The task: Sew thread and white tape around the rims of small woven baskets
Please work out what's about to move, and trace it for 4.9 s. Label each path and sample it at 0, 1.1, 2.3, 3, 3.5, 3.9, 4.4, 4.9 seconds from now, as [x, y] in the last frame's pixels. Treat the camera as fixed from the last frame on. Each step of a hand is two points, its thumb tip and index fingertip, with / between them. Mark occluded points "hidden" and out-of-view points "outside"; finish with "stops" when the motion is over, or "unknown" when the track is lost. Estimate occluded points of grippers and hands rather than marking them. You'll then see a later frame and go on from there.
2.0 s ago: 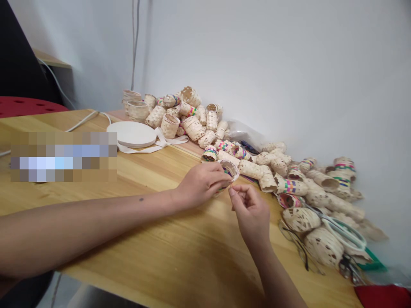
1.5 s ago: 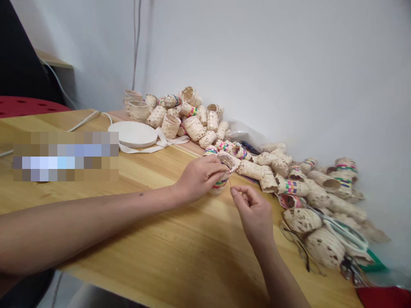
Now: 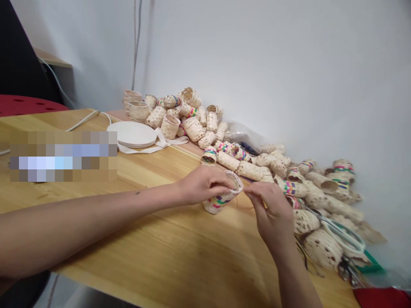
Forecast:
small woven basket with colored stripes: [222, 195] [224, 199] [231, 203] [223, 207] [223, 208] [226, 199] [220, 197] [217, 196]
thin brown thread: [239, 198] [238, 208] [237, 216] [242, 218] [241, 218] [251, 181] [237, 189] [238, 187]
left hand: [231, 192]/[235, 194] [231, 198]/[234, 202] [233, 206]/[231, 214] [232, 203]/[232, 208] [234, 206]/[233, 212] [233, 195]/[233, 198] [230, 187]/[233, 189] [226, 183]/[230, 184]
right hand: [249, 192]/[242, 191] [247, 196]/[238, 199] [240, 200]/[234, 210] [246, 197]/[242, 194] [241, 199]/[243, 203] [261, 184]/[257, 179] [235, 188]/[233, 182] [240, 195]/[239, 197]

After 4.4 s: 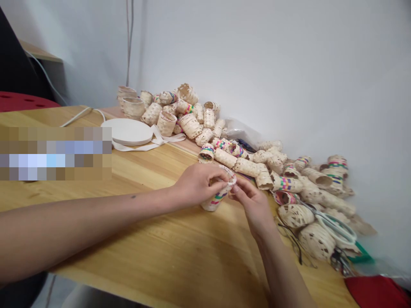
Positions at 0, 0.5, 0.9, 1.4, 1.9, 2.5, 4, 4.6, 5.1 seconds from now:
small woven basket with colored stripes: [217, 193] [214, 192] [212, 190] [215, 190] [215, 192] [215, 191] [211, 183] [219, 181] [216, 186]
thin brown thread: [234, 186] [235, 184] [228, 184] [238, 178] [228, 178] [228, 181] [221, 191] [231, 195] [236, 188]
left hand: [227, 184]/[230, 186] [222, 180]/[227, 180] [221, 175]/[225, 177] [221, 176]/[225, 179] [224, 179]/[227, 183] [223, 179]/[226, 182] [216, 171]/[218, 175] [225, 182]/[228, 183] [225, 176]/[236, 165]
right hand: [232, 185]/[230, 179] [236, 191]/[236, 194] [233, 194]/[231, 199] [247, 186]/[249, 183] [232, 183]/[226, 182] [230, 185]/[226, 188] [229, 220]/[224, 228] [239, 186]/[242, 177] [233, 190]/[228, 192]

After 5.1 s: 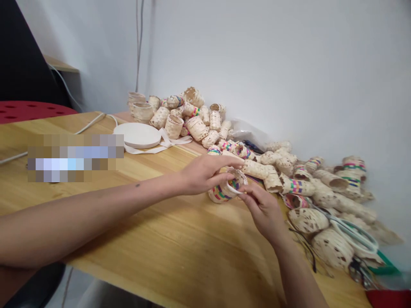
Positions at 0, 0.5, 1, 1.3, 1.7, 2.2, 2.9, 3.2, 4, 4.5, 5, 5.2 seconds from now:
small woven basket with colored stripes: [225, 188] [229, 199] stops
thin brown thread: [245, 191] hidden hidden hidden hidden hidden hidden hidden hidden hidden [255, 202] [255, 199]
left hand: [234, 178]/[245, 167] [235, 196]/[235, 198] [235, 193]/[237, 198] [235, 191]/[236, 196] [234, 185]/[241, 189] [234, 188]/[238, 192] [235, 187]/[239, 193] [240, 196]/[242, 196] [240, 191]/[241, 190] [244, 190]/[244, 193] [239, 191]/[243, 192] [239, 192]/[242, 193]
right hand: [241, 193]/[237, 194] [246, 199]/[240, 199] [248, 199]/[244, 197] [245, 198]/[241, 199] [247, 197]/[243, 199] [247, 197]/[243, 198] [246, 196]/[243, 198] [247, 196]/[244, 198] [246, 194]/[240, 193] [243, 193]/[238, 194] [271, 186]/[266, 174] [262, 189]/[258, 188]

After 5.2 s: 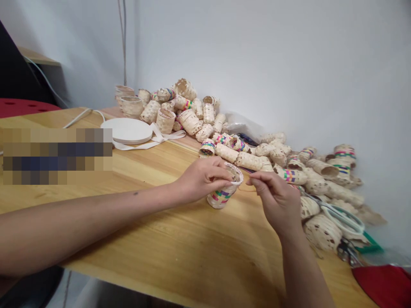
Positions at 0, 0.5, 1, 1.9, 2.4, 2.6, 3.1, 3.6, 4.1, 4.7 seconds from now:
small woven basket with colored stripes: [223, 191] [224, 192] [225, 192] [227, 194] [226, 195] [226, 195] [226, 196] [224, 197] [225, 194] [223, 208]
thin brown thread: [247, 189] [244, 192] [243, 193] [245, 197] [247, 201] [245, 200] [245, 201] [243, 196] [241, 194] [237, 193]
left hand: [230, 183]/[234, 184] [232, 187]/[233, 189] [232, 190]/[234, 190] [232, 192]/[237, 195] [231, 194]/[236, 199] [232, 193]/[236, 198] [232, 194]/[236, 199] [233, 193]/[236, 199] [231, 191]/[234, 198] [230, 190]/[232, 196]
right hand: [254, 179]/[250, 178] [252, 184]/[239, 184] [255, 185]/[240, 188] [254, 188]/[241, 191] [254, 191]/[241, 194] [254, 190]/[240, 194] [250, 191]/[238, 196] [246, 186]/[240, 198] [245, 184]/[238, 195] [240, 186]/[234, 196]

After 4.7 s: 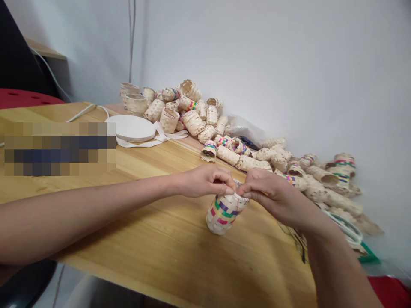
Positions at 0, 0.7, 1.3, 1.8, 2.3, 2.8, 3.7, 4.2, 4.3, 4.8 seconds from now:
small woven basket with colored stripes: [225, 210] [226, 201] [226, 177] [220, 180] [223, 207] [223, 173] [222, 194] stops
thin brown thread: [240, 197] [242, 176] [240, 176] [234, 174] [236, 183] [231, 182] [251, 195] [246, 195] stops
left hand: [233, 193]/[234, 199] [232, 185]/[233, 190] [229, 175]/[232, 179] [224, 167]/[228, 171] [234, 183]/[237, 187] [226, 170]/[229, 176] [231, 185]/[234, 184] [233, 187]/[233, 191] [233, 187]/[233, 192] [233, 190]/[236, 195]
right hand: [243, 189]/[237, 199] [248, 176]/[243, 173] [244, 178]/[243, 182] [246, 184]/[253, 169] [239, 187]/[234, 187] [238, 208]/[232, 223] [271, 187]/[271, 183] [252, 188]/[241, 186] stops

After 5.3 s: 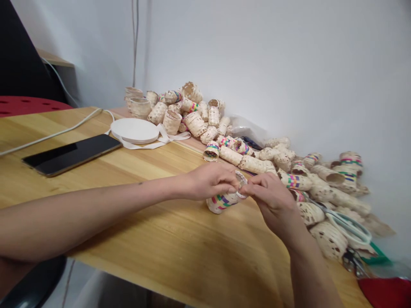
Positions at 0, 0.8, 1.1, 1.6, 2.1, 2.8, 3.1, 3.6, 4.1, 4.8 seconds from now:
small woven basket with colored stripes: [225, 196] [221, 193] [220, 193] [220, 188] [220, 189] [226, 192] stops
thin brown thread: [243, 196] [237, 185] [233, 184] [227, 188] [238, 192] [250, 185] [246, 198] [245, 197] [246, 195] [243, 188]
left hand: [236, 190]/[235, 195] [233, 182]/[235, 185] [233, 181]/[236, 185] [225, 171]/[228, 175] [227, 171]/[229, 176] [231, 181]/[233, 185] [233, 184]/[234, 187] [233, 185]/[234, 190] [235, 188]/[236, 194] [232, 185]/[232, 190]
right hand: [250, 188]/[239, 192] [240, 186]/[235, 181] [234, 183]/[232, 182] [230, 212]/[229, 224] [243, 220]/[244, 243] [257, 185]/[250, 183] [253, 187]/[242, 183] [251, 187]/[241, 186] [252, 185]/[242, 190] [248, 179]/[242, 185]

